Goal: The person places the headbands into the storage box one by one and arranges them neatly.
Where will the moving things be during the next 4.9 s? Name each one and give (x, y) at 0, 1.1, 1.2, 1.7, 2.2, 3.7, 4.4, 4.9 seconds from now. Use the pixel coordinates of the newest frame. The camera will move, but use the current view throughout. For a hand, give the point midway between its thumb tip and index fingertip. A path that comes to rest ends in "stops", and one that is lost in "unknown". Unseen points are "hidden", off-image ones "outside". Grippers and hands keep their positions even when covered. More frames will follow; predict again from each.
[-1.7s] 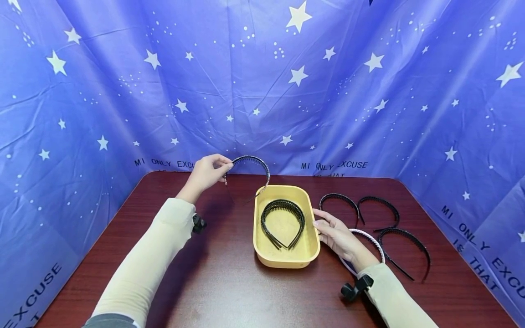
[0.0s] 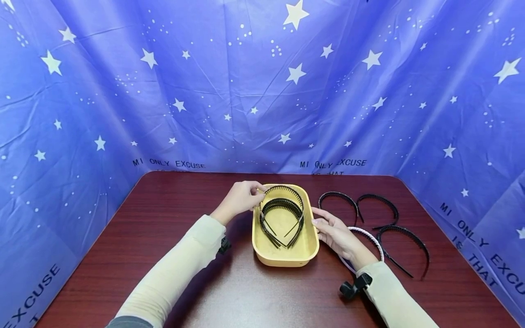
left hand: (268, 194) (271, 201) (271, 201) (270, 201) (271, 202) (269, 198) (258, 194) (258, 209)

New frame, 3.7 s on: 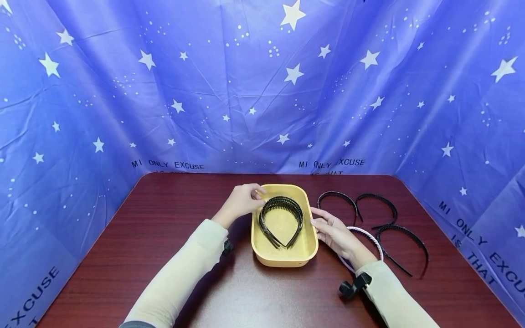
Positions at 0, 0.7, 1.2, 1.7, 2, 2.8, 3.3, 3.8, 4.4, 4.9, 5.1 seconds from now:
left hand: (268, 198) (258, 194) (257, 210) stops
right hand: (315, 216) (315, 216) (315, 216) (315, 217) (317, 216) (339, 216) (355, 223) (361, 227) (364, 234) stops

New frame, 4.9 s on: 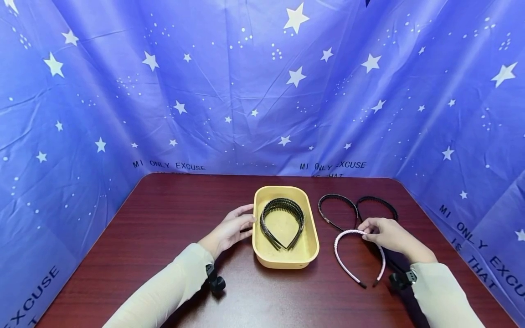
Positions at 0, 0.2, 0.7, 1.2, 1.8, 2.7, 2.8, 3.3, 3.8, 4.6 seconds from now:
pale pink headband: (354, 231) (353, 232) (351, 227) (344, 215) (325, 200) (299, 190) (295, 190) (284, 195) stops
right hand: (366, 237) (366, 237) (364, 231) (359, 220) (342, 206) (315, 196) (311, 196) (297, 199) (295, 199) (293, 199)

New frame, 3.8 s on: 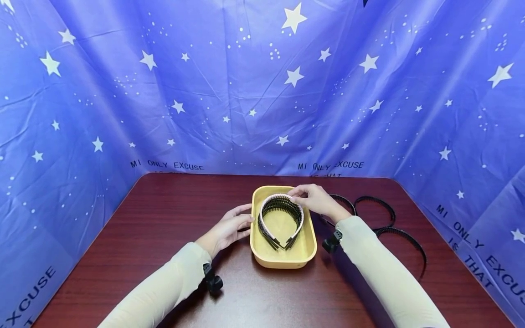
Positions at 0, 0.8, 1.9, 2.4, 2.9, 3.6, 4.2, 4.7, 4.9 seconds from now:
right hand: (293, 198) (291, 199) (291, 198) (301, 197) (314, 201) (344, 209) (369, 217) (388, 224) (395, 226)

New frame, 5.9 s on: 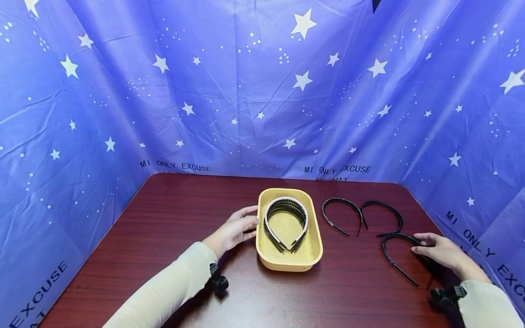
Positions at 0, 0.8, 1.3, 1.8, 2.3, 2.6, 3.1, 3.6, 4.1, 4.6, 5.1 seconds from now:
black toothed headband: (401, 236) (398, 235) (390, 225) (381, 215) (368, 203) (359, 195) (339, 188) (323, 183) (310, 186) (294, 191) (289, 193)
right hand: (421, 242) (420, 243) (413, 237) (401, 226) (387, 212) (377, 205) (360, 196) (343, 191) (329, 194) (311, 198) (305, 199)

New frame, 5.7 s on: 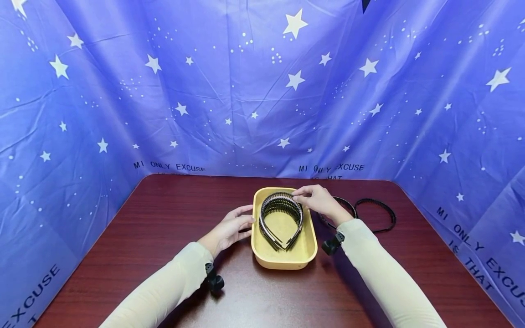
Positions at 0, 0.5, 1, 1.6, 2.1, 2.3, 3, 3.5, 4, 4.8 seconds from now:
right hand: (296, 198) (296, 199) (297, 200) (300, 201) (311, 196) (317, 194) (334, 193) (343, 195) (347, 199) (347, 206)

